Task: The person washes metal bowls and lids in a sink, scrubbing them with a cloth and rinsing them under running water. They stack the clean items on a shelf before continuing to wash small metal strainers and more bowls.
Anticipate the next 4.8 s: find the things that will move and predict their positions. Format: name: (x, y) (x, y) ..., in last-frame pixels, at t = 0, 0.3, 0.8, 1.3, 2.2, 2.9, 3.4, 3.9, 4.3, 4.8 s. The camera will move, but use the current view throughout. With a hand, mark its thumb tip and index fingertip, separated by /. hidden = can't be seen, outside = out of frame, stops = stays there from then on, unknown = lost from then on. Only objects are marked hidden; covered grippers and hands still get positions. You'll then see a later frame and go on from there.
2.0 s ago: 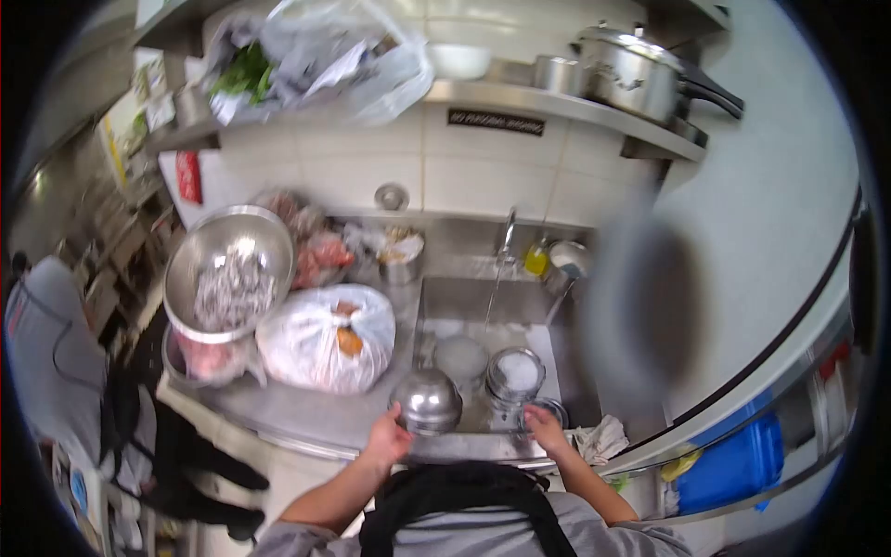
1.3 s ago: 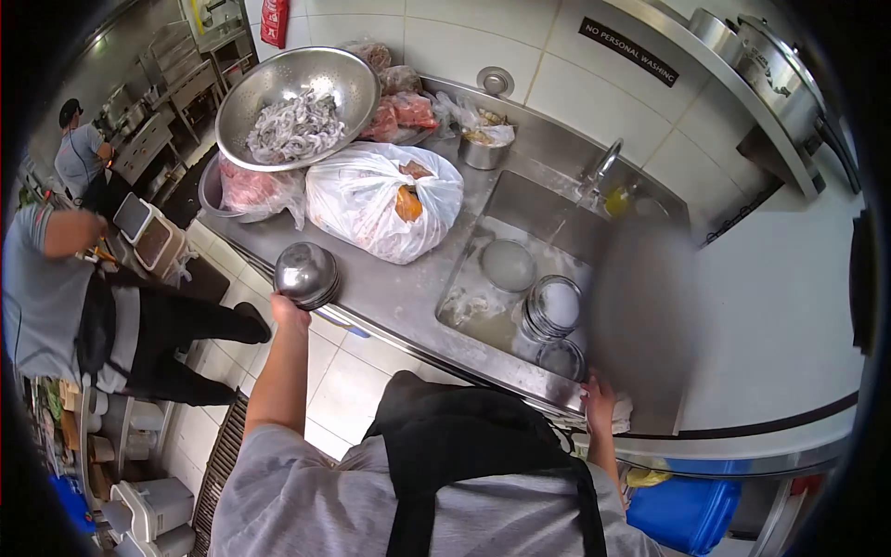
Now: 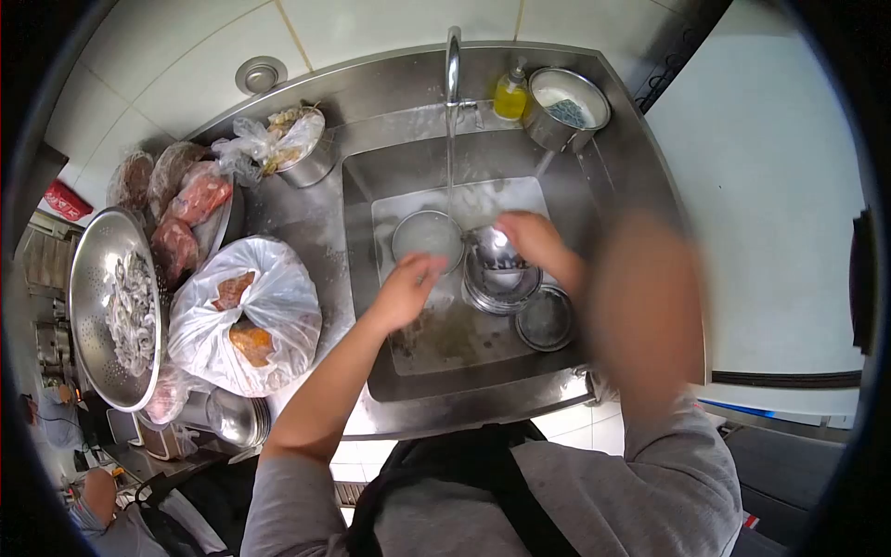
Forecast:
steel bowl: (498, 251) (454, 182) (454, 157) (473, 197) (449, 184) (309, 230) (309, 230) (309, 230) (309, 230) hidden
steel bowl: hidden (502, 270) (502, 270) (502, 270) (496, 272) (442, 196) (457, 171) (465, 169) (416, 163) (298, 199)
steel bowl: hidden hidden hidden hidden hidden (499, 268) (499, 268) (508, 262) (488, 234) (416, 187)
left hand: (437, 271)/(439, 258) (425, 152)/(430, 156) (394, 150)/(416, 150) (455, 159)/(462, 145) (449, 138)/(470, 120) (367, 228)/(353, 206) (442, 149)/(444, 147) (453, 156)/(460, 146) (361, 152)/(372, 149) (282, 206)/(302, 202)
right hand: (498, 226)/(501, 223) (426, 136)/(428, 139) (509, 119)/(488, 130) (525, 238)/(542, 215) (523, 256)/(519, 241) (437, 153)/(431, 144) (505, 217)/(509, 189) (533, 239)/(536, 227) (504, 207)/(491, 200) (441, 148)/(435, 138)

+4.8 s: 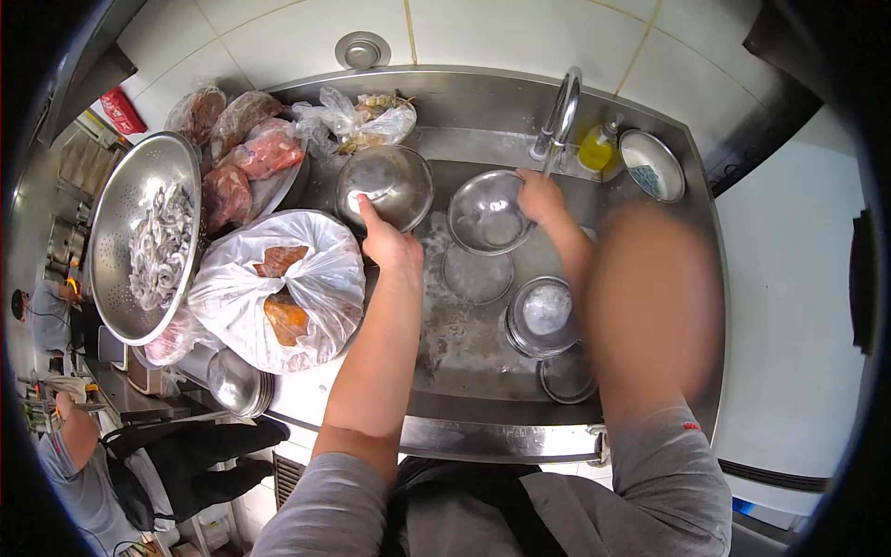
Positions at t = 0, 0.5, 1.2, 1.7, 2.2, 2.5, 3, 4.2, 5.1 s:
steel bowl: (386, 189) (384, 207) (384, 207) (384, 207) (384, 207) hidden hidden hidden hidden
steel bowl: (491, 212) (546, 242) (535, 192) (540, 235) (456, 158) (374, 196) (384, 212) (384, 212) hidden
steel bowl: (544, 313) (544, 313) (544, 313) (544, 313) (544, 313) (549, 309) (537, 235) (552, 208) (379, 184)
left hand: (359, 190)/(377, 192) (352, 221)/(367, 220) (416, 232)/(427, 233) (543, 187)/(540, 181) (457, 182)/(477, 170) (401, 212)/(410, 199) (392, 238)/(391, 174) (549, 190)/(544, 187) (363, 152)/(348, 158)
right hand: (526, 181)/(521, 168) (555, 201)/(534, 195) (571, 197)/(577, 192) (578, 240)/(584, 225) (571, 307)/(583, 288) (580, 290)/(577, 272) (567, 229)/(573, 215) (563, 160)/(568, 166) (578, 290)/(585, 276)

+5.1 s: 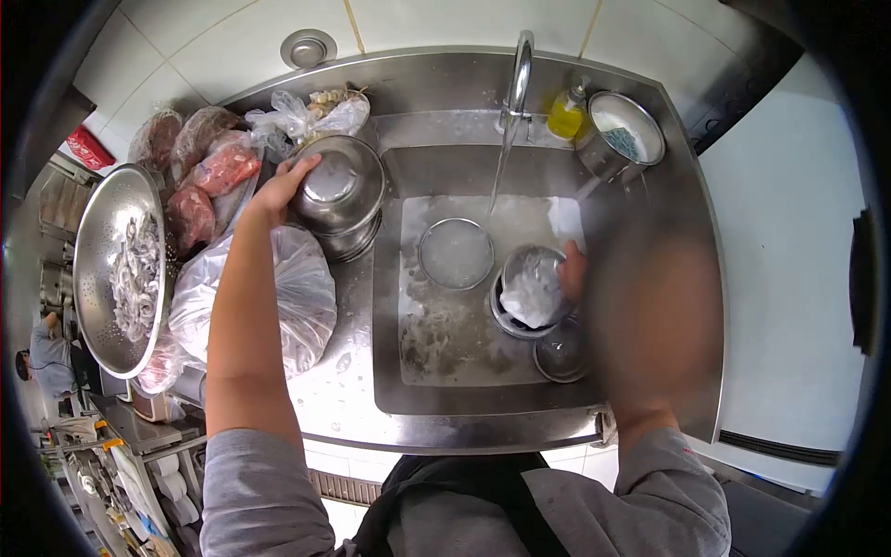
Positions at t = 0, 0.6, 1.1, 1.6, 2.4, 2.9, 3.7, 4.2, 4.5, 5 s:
steel bowl: (336, 182) (340, 199) (344, 211) (344, 211) hidden hidden hidden hidden hidden hidden
steel bowl: (535, 285) (477, 224) (474, 181) (543, 168) (370, 185) (334, 182) (322, 183) hidden hidden hidden
steel bowl: hidden (530, 293) (530, 293) (530, 293) (535, 286) (468, 208) (474, 159) (323, 180) (331, 186) (343, 203)
left hand: (315, 151)/(304, 160) (315, 189)/(305, 171) (397, 152)/(386, 139) (511, 116)/(527, 128) (318, 158)/(339, 150) (287, 179)/(298, 173) (272, 202)/(276, 198) (273, 171)/(283, 172) (304, 173)/(292, 171) (333, 189)/(321, 159)
right hand: (561, 265)/(567, 250) (485, 183)/(466, 173) (485, 154)/(483, 141) (546, 210)/(553, 206) (568, 256)/(560, 240) (482, 174)/(478, 159) (504, 167)/(483, 150) (343, 241)/(313, 224) (348, 221)/(344, 194) (370, 208)/(379, 185)

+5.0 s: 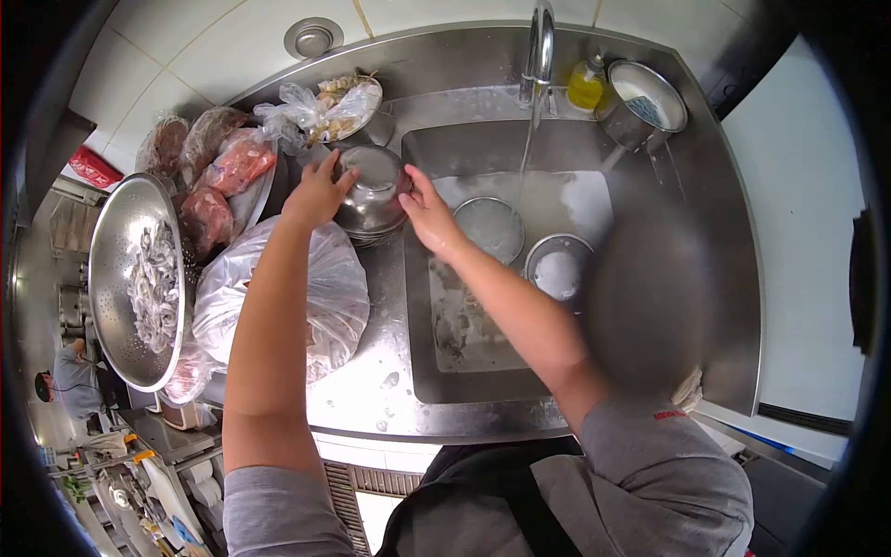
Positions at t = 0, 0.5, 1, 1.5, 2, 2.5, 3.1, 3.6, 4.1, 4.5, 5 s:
steel bowl: (560, 270) (562, 274) (571, 274) (570, 194) (593, 144) (614, 153) (405, 151) (353, 179) (350, 186) (331, 190) (331, 190)
steel bowl: hidden hidden hidden (567, 273) (567, 273) (569, 269) (507, 197) (525, 181) (489, 144) (523, 154) (419, 149)
left hand: (355, 175)/(340, 146) (355, 170)/(320, 166) (385, 196)/(371, 152) (513, 156)/(509, 141) (550, 119)/(565, 105) (548, 132)/(583, 124) (397, 193)/(433, 169) (380, 214)/(389, 185) (368, 207)/(374, 187) (499, 110)/(516, 115) (365, 119)/(366, 119)
right hand: (396, 191)/(403, 167) (583, 249)/(584, 236) (591, 246)/(590, 234) (529, 145)/(524, 138) (580, 252)/(585, 238) (598, 251)/(584, 234) (533, 165)/(525, 148) (517, 138)/(500, 125) (528, 113)/(529, 98) (523, 206)/(513, 178) (590, 247)/(589, 233)

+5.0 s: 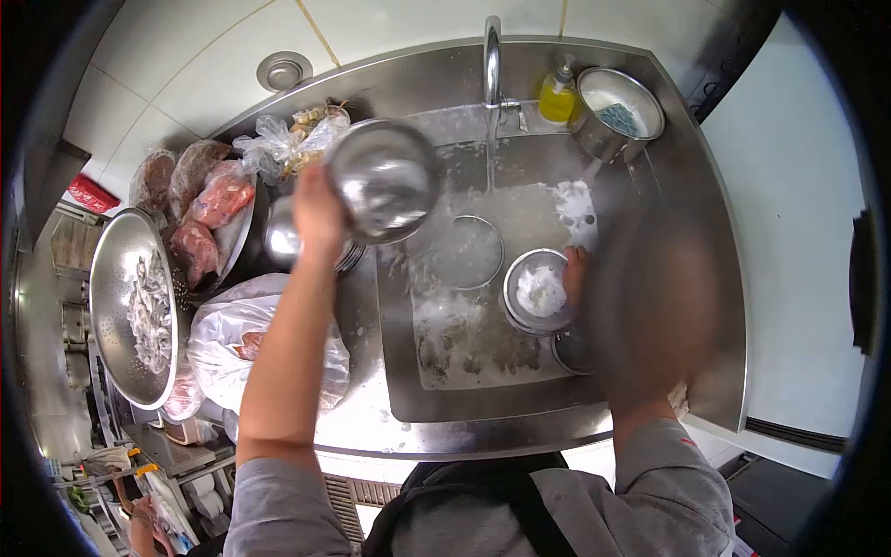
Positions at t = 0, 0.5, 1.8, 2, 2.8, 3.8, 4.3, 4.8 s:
steel bowl: (381, 181) (308, 220) (313, 220) (315, 219) hidden hidden hidden hidden
steel bowl: (540, 290) (487, 224) (468, 182) (445, 150) (314, 221) (303, 218) stops
steel bowl: hidden (534, 295) (534, 295) (534, 295) hidden (540, 284) (475, 157) (511, 183)
left hand: (324, 158)/(329, 155) (262, 222)/(266, 226) (280, 204)/(266, 213) (285, 207)/(267, 212) (261, 202)/(276, 212) (497, 167)/(495, 161) (489, 132)/(494, 139) (507, 171)/(504, 168)
right hand: (568, 263)/(567, 248) (489, 181)/(472, 168) (511, 142)/(491, 123) (499, 137)/(491, 130) (354, 211)/(371, 213) (561, 248)/(552, 236) (491, 164)/(488, 150) (570, 281)/(576, 275)

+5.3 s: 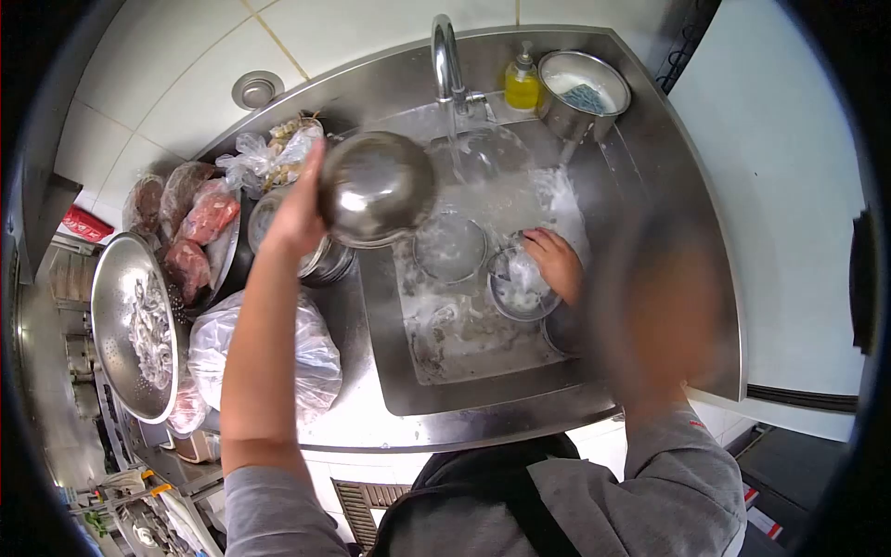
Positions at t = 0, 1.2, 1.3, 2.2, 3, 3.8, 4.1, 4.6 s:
steel bowl: (376, 188) (276, 230) (276, 230) hidden hidden hidden hidden hidden
steel bowl: (523, 272) (459, 140) (439, 133) (275, 230) (271, 229) (271, 229) hidden hidden
steel bowl: hidden (525, 279) (526, 281) (464, 209) (451, 145) (419, 172) (265, 174) (272, 230)
steel bowl: hidden hidden hidden (524, 280) (524, 280) (528, 278) (517, 253) (439, 196)
left hand: (321, 142)/(347, 156) (476, 160)/(488, 145) (467, 154)/(475, 139) (240, 231)/(224, 237) (474, 171)/(468, 161) (382, 131)/(390, 132) (228, 210)/(233, 187) (254, 270)/(229, 269)
right hand: (537, 250)/(526, 237) (548, 253)/(551, 234) (551, 260)/(552, 247) (449, 167)/(436, 158) (543, 245)/(555, 222) (553, 252)/(552, 244) (537, 238)/(533, 231) (450, 150)/(456, 143)

